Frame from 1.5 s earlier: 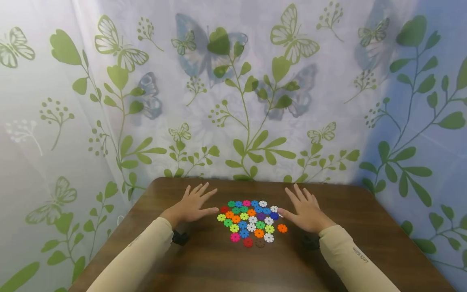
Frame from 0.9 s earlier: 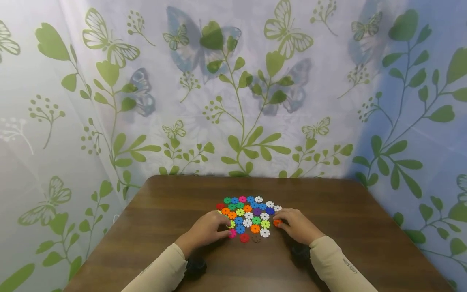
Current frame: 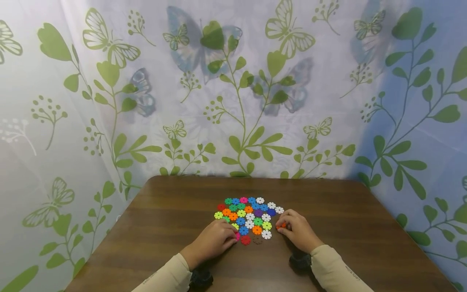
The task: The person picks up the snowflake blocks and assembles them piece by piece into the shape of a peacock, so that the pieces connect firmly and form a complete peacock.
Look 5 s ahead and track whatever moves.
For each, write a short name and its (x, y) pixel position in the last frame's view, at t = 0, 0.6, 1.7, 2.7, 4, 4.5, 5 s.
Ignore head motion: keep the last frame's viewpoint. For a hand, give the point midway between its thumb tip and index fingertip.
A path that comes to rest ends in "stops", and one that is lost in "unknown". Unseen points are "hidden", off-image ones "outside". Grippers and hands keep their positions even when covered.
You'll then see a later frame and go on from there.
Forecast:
pink snowflake block: (237, 237) (234, 243) (240, 225) (236, 221) (231, 219) (234, 221) (235, 222)
orange snowflake block: (282, 225) (277, 224) (248, 226) (244, 221) (239, 220) (241, 223) hidden
white snowflake block: (266, 234) (266, 234) (266, 234) (266, 234) (267, 229) (250, 221) (244, 221)
left hand: (241, 242) (242, 245) (242, 227) (241, 225) stops
right hand: (281, 230) (276, 227) (253, 229) (256, 225) (269, 230) (255, 221) (246, 220)

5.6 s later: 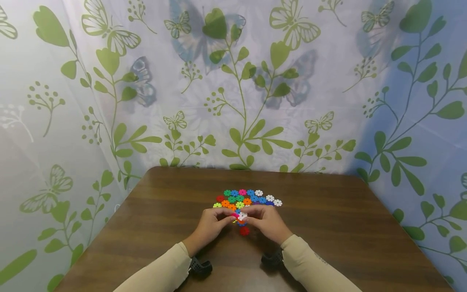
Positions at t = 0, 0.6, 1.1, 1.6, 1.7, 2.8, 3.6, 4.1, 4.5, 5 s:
pink snowflake block: (235, 216) (237, 216) (225, 205) (228, 207) (228, 207) (231, 210) (238, 218) (238, 218) (240, 220) (237, 215)
white snowflake block: (242, 217) (243, 219) (232, 206) (236, 209) (236, 210) (239, 212) (244, 222) (244, 224) (244, 225) (246, 220)
yellow snowflake block: hidden hidden (265, 219) (265, 217) (264, 218) (262, 220) (246, 217) (245, 219) (245, 219) (245, 214)
left hand: (239, 218) (241, 219) (230, 208) (233, 210) (233, 211) (236, 213) (242, 221) (242, 221) (244, 223) (243, 218)
right hand: (245, 216) (246, 218) (265, 222) (267, 224) (267, 225) (262, 222) (251, 222) (249, 222) (249, 222) (254, 213)

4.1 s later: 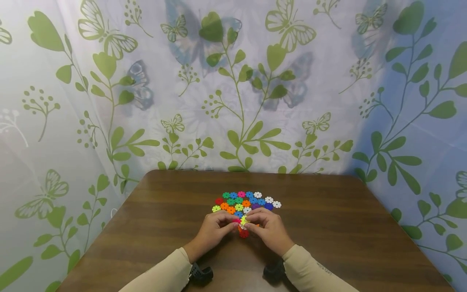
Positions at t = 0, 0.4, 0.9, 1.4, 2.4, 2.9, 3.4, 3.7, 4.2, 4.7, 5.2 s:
pink snowflake block: (237, 221) (239, 222) (236, 217) (227, 208) (227, 209) (229, 210) (233, 215) (235, 218) (240, 222) (241, 224) (242, 225)
orange snowflake block: hidden hidden hidden (233, 216) hidden hidden hidden hidden hidden (238, 232) (239, 233)
white snowflake block: (243, 226) (243, 227) (245, 222) (238, 214) hidden hidden (241, 220) (242, 224) (243, 230) stops
yellow snowflake block: (244, 221) (244, 221) (244, 216) (236, 207) (236, 209) (237, 209) (241, 216) (242, 219) hidden hidden hidden
orange snowflake block: hidden hidden hidden (254, 225) (256, 226) (257, 229) (257, 213) (249, 219) (247, 221) stops
left hand: (241, 223) (244, 225) (242, 220) (233, 212) (232, 213) (233, 213) (238, 217) (239, 220) (243, 223) (245, 226) (247, 227)
right hand: (248, 224) (248, 225) (253, 215) (257, 227) (261, 231) (259, 231) (259, 215) (252, 220) (250, 223) stops

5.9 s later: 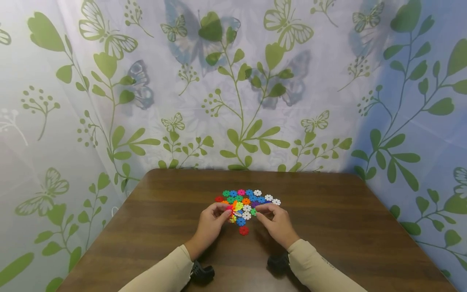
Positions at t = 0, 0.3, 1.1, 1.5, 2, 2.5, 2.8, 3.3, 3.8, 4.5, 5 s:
pink snowflake block: (230, 208) (225, 204) (227, 207) (238, 216) (242, 222) (242, 223) (242, 225) (243, 222) (233, 210) (228, 207) (231, 210)
orange snowflake block: (232, 216) (228, 213) (231, 221) (233, 225) (235, 229) hidden hidden hidden hidden hidden hidden
white snowflake block: (237, 214) (232, 211) (236, 221) (237, 226) (239, 230) (238, 231) (237, 231) (238, 229) hidden hidden (241, 210)
yellow snowflake block: (239, 208) (235, 206) (235, 208) (242, 222) (245, 229) (243, 231) (242, 231) (243, 229) (241, 210) (237, 205) (237, 206)
orange snowflake block: (235, 205) (229, 202) (232, 205) (244, 218) (246, 227) hidden hidden hidden (238, 207) (232, 205) (231, 207)
brown snowflake block: (255, 231) (255, 231) (258, 231) (257, 220) (250, 220) (248, 223) (246, 224) (246, 221) (231, 206) (227, 208) (225, 208)
left hand: (235, 211) (230, 207) (232, 208) (241, 216) (244, 221) (245, 224) (244, 225) (244, 221) (235, 211) (232, 210) (235, 213)
right hand: (258, 213) (259, 234) (261, 235) (258, 222) (253, 221) (251, 224) (250, 225) (249, 222) (263, 209) (265, 221) (266, 221)

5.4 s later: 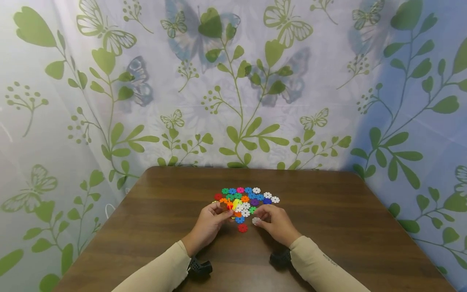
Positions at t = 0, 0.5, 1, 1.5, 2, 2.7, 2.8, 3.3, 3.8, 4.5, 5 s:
white snowflake block: (256, 221) (249, 218) (249, 219) (248, 218) (246, 215) (244, 214) (244, 214) (243, 213) (243, 214) (243, 218) (243, 221)
red snowflake block: (242, 228) (242, 228) (242, 228) (242, 228) (242, 228) (244, 234) (244, 234) (250, 231) (253, 216) (250, 212) (249, 214)
left hand: (234, 211) (236, 212) (239, 217) (239, 221) (237, 216) (235, 210) (235, 210) (234, 210) (235, 209) (238, 213) (240, 216)
right hand: (258, 220) (252, 219) (249, 219) (249, 220) (250, 220) (248, 239) (249, 239) (251, 233) (255, 216) stops

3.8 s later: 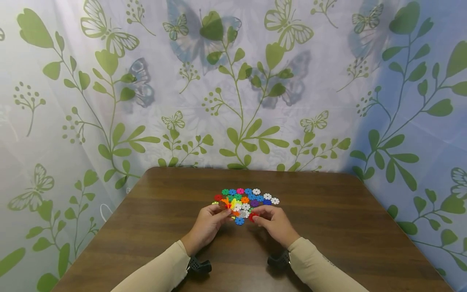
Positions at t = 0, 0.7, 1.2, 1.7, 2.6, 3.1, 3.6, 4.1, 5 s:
orange snowflake block: (236, 214) (238, 218) (238, 220) (239, 224) (233, 217) (232, 216) (233, 217) (233, 217) (235, 220)
white snowflake block: (238, 208) (240, 212) (241, 215) (242, 218) (237, 213) (236, 211) (236, 212) (237, 212) (240, 214)
yellow snowflake block: (234, 204) (237, 206) (238, 208) (239, 212) (235, 205) (234, 204) (235, 204) (235, 205) (238, 208)
orange snowflake block: (228, 204) (232, 207) (233, 208) (233, 212) (229, 203) (228, 202) (229, 202) (230, 202) (232, 206)
white snowflake block: (243, 214) (243, 219) (243, 221) (243, 224) (239, 221) stops
red snowflake block: (253, 217) (250, 212) (248, 215) (248, 218) (244, 209) (242, 208) (243, 209) (244, 209) (246, 213)
dark blue snowflake block: (267, 203) (267, 203) (267, 203) (267, 203) (267, 203) (266, 204) (269, 211) (269, 216) (259, 210)
left hand: (235, 210) (238, 214) (239, 217) (241, 221) (235, 212) (233, 211) (234, 212) (235, 213) (237, 217)
right hand: (255, 217) (254, 212) (253, 215) (251, 218) (269, 210) (269, 213) (271, 212) (271, 218) (263, 208)

